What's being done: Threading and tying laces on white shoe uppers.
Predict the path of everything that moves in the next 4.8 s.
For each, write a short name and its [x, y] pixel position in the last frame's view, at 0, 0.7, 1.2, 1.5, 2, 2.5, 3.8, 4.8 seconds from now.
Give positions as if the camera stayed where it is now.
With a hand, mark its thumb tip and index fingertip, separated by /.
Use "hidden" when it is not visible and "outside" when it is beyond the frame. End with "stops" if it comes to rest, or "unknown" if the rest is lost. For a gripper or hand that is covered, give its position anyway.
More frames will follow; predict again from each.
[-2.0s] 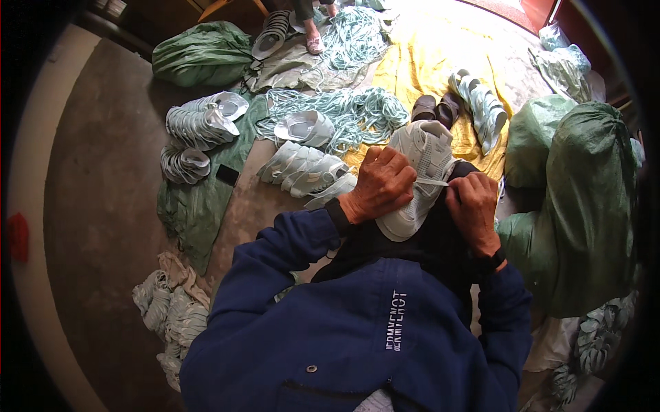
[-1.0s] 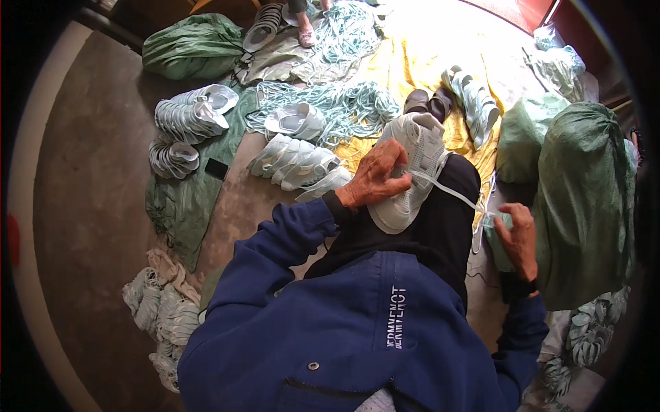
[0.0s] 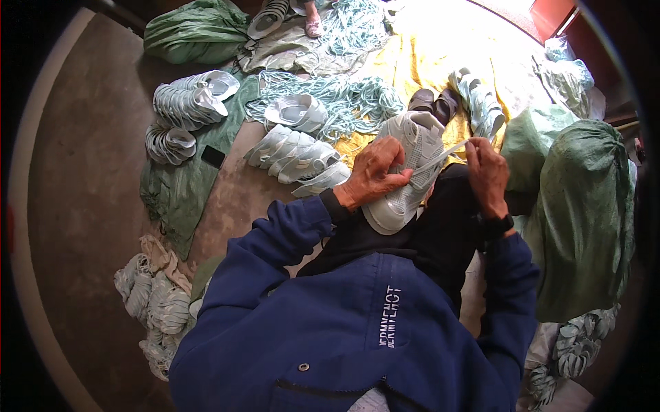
white shoe upper: [408, 171] [401, 170] [408, 174] [406, 185] [409, 177] [389, 166] [397, 166] [380, 161]
pale flat shoelace: [441, 157] [446, 169] [451, 176] [383, 164] [423, 176] [397, 163] [494, 187] [401, 173]
left hand: [408, 176]/[396, 163] [403, 173]/[399, 166] [421, 186]/[412, 173] [422, 184]/[420, 177] [417, 169]/[407, 174] [372, 129]/[361, 142] [412, 176]/[401, 166] [390, 179]/[382, 165]
right hand: [470, 147]/[472, 151] [482, 171]/[479, 163] [536, 71]/[525, 43] [391, 98]/[393, 74] [429, 184]/[428, 189] [402, 173]/[408, 183] [597, 205]/[593, 201] [408, 176]/[406, 184]

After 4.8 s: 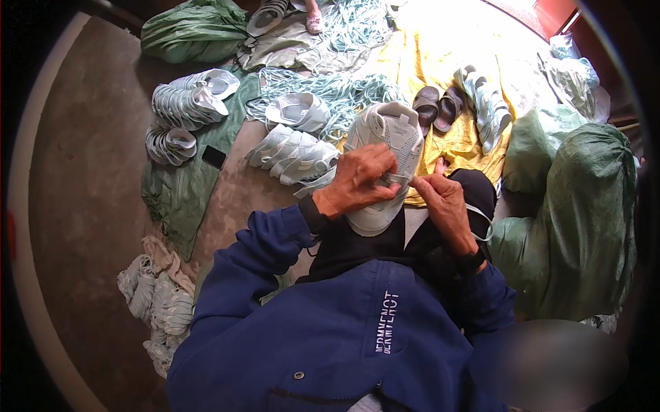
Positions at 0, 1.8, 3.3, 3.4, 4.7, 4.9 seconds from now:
white shoe upper: [384, 168] [406, 174] [421, 181] [421, 181] [414, 181] [414, 181]
pale flat shoelace: [406, 180] [458, 128] [460, 160] [462, 161] [419, 178] [416, 178]
left hand: [394, 186]/[386, 172] [424, 210]/[421, 193] [426, 193]/[434, 176] [422, 190]/[430, 173] [415, 171]/[401, 172] [407, 178]/[399, 169]
right hand: [413, 183]/[411, 190] [477, 92]/[477, 91] [472, 137]/[469, 144] [478, 143]/[474, 151] [427, 187]/[428, 187] [427, 188]/[427, 187]

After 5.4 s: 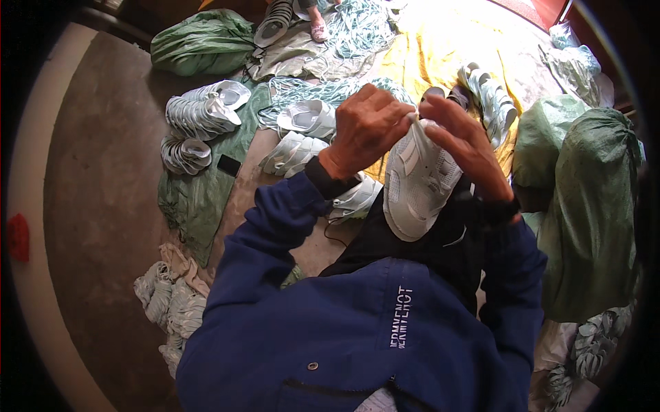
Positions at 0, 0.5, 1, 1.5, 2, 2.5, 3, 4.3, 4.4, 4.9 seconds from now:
pale flat shoelace: [421, 139] [411, 135] [441, 166] [434, 166] [424, 174] [425, 177] [423, 164] [449, 184] [457, 186] [463, 192]
left hand: [408, 120]/[408, 114] [373, 110]/[374, 103] [382, 150]/[386, 122] [429, 162]/[422, 172] [414, 176]/[406, 171] [416, 179]/[405, 173] [415, 172]/[412, 157] [415, 179]/[434, 163] [414, 177]/[434, 165] [424, 184]/[425, 168]
right hand: [433, 122]/[427, 113] [496, 172]/[490, 175] [471, 180]/[470, 177] [440, 166]/[439, 160] [448, 157]/[442, 150] [438, 163]/[433, 154] [429, 172]/[429, 157] [469, 199]/[473, 196] [487, 204]/[490, 204] [491, 212]/[493, 201]

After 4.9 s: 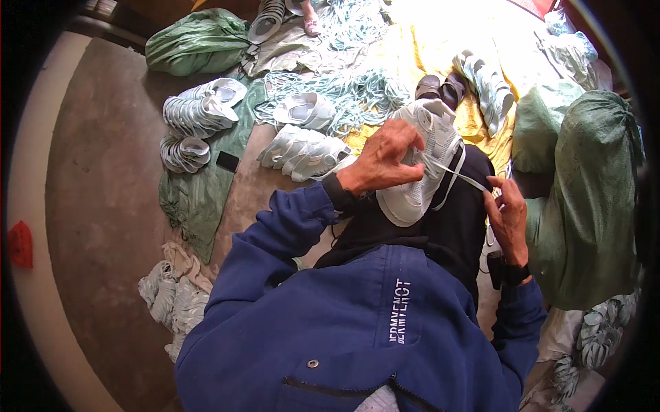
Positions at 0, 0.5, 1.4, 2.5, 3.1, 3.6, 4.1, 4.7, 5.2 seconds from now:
white shoe upper: [418, 163] [421, 162] [419, 160] [407, 159] [384, 151] [373, 148] [373, 148] [367, 144] [366, 145]
pale flat shoelace: [459, 175] [442, 165] [479, 152] [430, 153] [456, 146] [475, 162] [429, 162] [406, 147] [401, 150]
left hand: [418, 167]/[418, 151] [423, 168]/[415, 158] [475, 166]/[462, 169] [423, 157]/[401, 135] [413, 150]/[410, 134] [394, 149]/[388, 143] [390, 150]/[386, 143] [394, 153]/[389, 149] [393, 155]/[388, 152]
right hand: [489, 195]/[491, 183] [460, 169]/[461, 164] [488, 155]/[490, 150] [430, 168]/[433, 174] [529, 146]/[520, 140] [579, 185]/[572, 180] [483, 152]/[477, 147] [416, 147]/[418, 153] [406, 145]/[415, 148]

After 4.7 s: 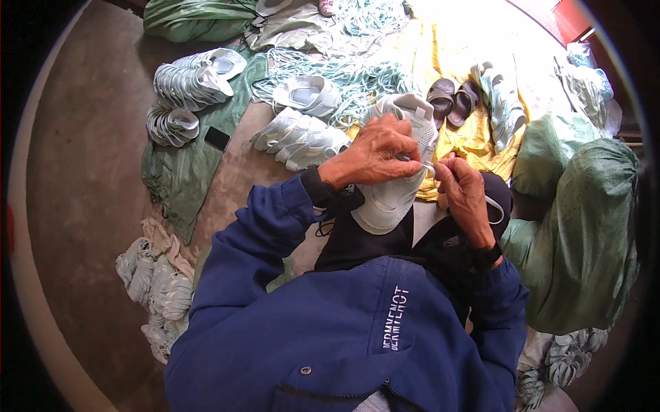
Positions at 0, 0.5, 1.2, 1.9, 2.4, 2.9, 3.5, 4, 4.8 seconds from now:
white shoe upper: [395, 163] [394, 163] [391, 164] [414, 178] [434, 184] [439, 189] [433, 183] [448, 193] [439, 189]
pale flat shoelace: [428, 166] [423, 168] [421, 168] [448, 200] [531, 110] [531, 132] [541, 179] [543, 196] [462, 174]
left hand: [416, 171]/[411, 165] [416, 174]/[409, 169] [413, 178]/[408, 174] [445, 198]/[436, 188] [461, 214]/[457, 206] [464, 208]/[466, 185] [453, 202]/[468, 174] [459, 156]/[465, 125] [446, 172]/[456, 130]
right hand: [438, 167]/[438, 172] [428, 163]/[435, 167] [431, 173]/[433, 167] [452, 184]/[457, 186] unknown

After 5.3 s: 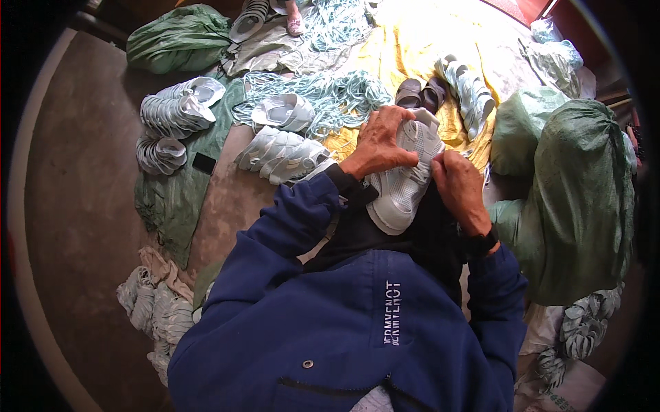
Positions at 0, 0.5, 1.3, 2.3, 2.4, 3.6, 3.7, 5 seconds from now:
pale flat shoelace: [426, 162] [427, 163] [429, 160] [427, 152] [429, 142] [417, 157] [418, 157] [405, 148]
left hand: [411, 158]/[411, 118] [412, 157]/[412, 120] [414, 156]/[411, 120] [416, 136]/[409, 112] [418, 137]/[410, 117] [402, 141]/[405, 133] [401, 141]/[404, 133] [379, 131]/[378, 127]
right hand: [434, 164]/[440, 163] [438, 164]/[441, 161] [437, 165]/[439, 155] [432, 121]/[438, 127] [436, 110]/[440, 116] [435, 162]/[438, 161] [435, 162]/[438, 161] [426, 153]/[429, 148]

